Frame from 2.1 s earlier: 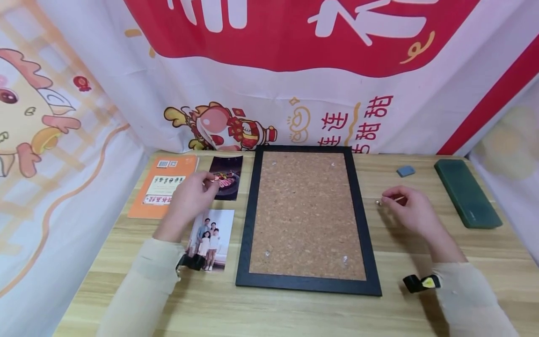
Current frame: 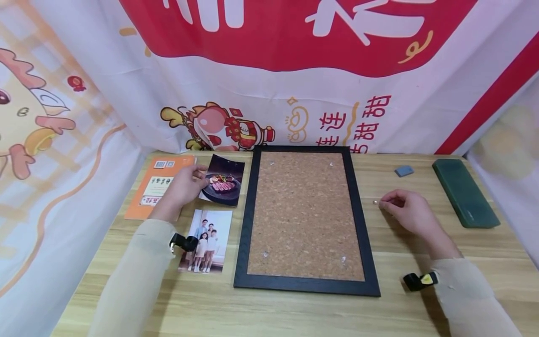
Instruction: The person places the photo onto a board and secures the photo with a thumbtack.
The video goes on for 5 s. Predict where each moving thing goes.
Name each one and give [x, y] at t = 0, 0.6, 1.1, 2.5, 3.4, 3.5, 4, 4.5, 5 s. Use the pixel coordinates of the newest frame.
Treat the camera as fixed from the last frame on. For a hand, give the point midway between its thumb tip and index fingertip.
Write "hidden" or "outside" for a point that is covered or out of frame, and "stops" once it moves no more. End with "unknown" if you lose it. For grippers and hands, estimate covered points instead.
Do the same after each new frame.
dark steak photo: [222, 181] [230, 175] [246, 174] [285, 177] [299, 178] stops
small metal thumbtack: hidden hidden [375, 190] [347, 177] [325, 171] [323, 170] [309, 162] hidden hidden
left hand: [206, 174] [212, 170] [227, 168] [266, 172] [282, 172] [283, 173] stops
right hand: [376, 202] [377, 197] [370, 190] [343, 176] [323, 169] [321, 168] [305, 162] [299, 156] [299, 156]

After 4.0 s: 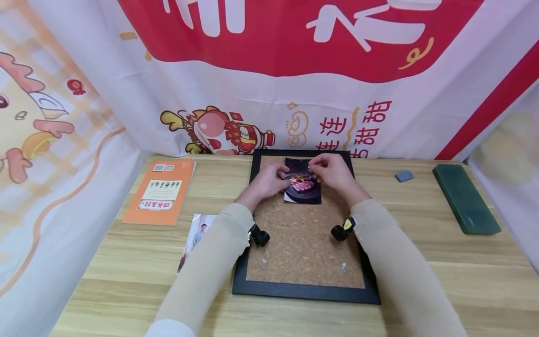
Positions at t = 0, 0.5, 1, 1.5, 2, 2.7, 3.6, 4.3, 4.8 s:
left hand: [286, 176] [286, 177] [287, 177] [286, 177] [286, 177] [286, 177] [284, 175] [269, 179] [244, 191]
right hand: [305, 166] [299, 160] [299, 160] [299, 161] [299, 161] [301, 163] [311, 169] [334, 178] [361, 192]

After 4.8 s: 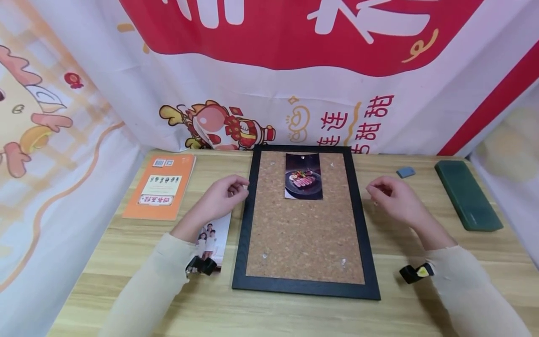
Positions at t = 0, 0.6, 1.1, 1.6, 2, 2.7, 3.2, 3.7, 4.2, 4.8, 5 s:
family portrait photo: [211, 242] [211, 242] [211, 242] [205, 241] [205, 241] [205, 240] [203, 234] [205, 224] [227, 225] [254, 226] [262, 226]
small metal thumbtack: [376, 203] [376, 203] [376, 203] [375, 203] [373, 204] [373, 205] [373, 199] [371, 199] [368, 197] [358, 197] [352, 198]
left hand: [244, 187] [217, 198] [203, 212] [201, 213] [201, 213] [193, 212] [187, 206] [188, 199] [210, 199] [235, 199] [245, 201]
right hand: [362, 188] [378, 205] [374, 206] [372, 203] [370, 203] [372, 202] [369, 199] [368, 199] [365, 198] [356, 199] [351, 200]

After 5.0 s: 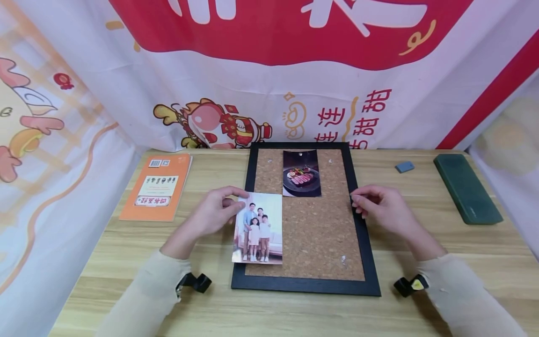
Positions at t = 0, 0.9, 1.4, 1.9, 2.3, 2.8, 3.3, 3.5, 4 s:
family portrait photo: [258, 227] [295, 231] [301, 234] stops
small metal thumbtack: [350, 195] [335, 196] [322, 199] [315, 200] [306, 202] [300, 202] hidden hidden hidden
left hand: [243, 200] [278, 206] [286, 208] stops
right hand: [349, 196] [332, 199] [321, 200] [312, 202] [303, 202] [297, 202] stops

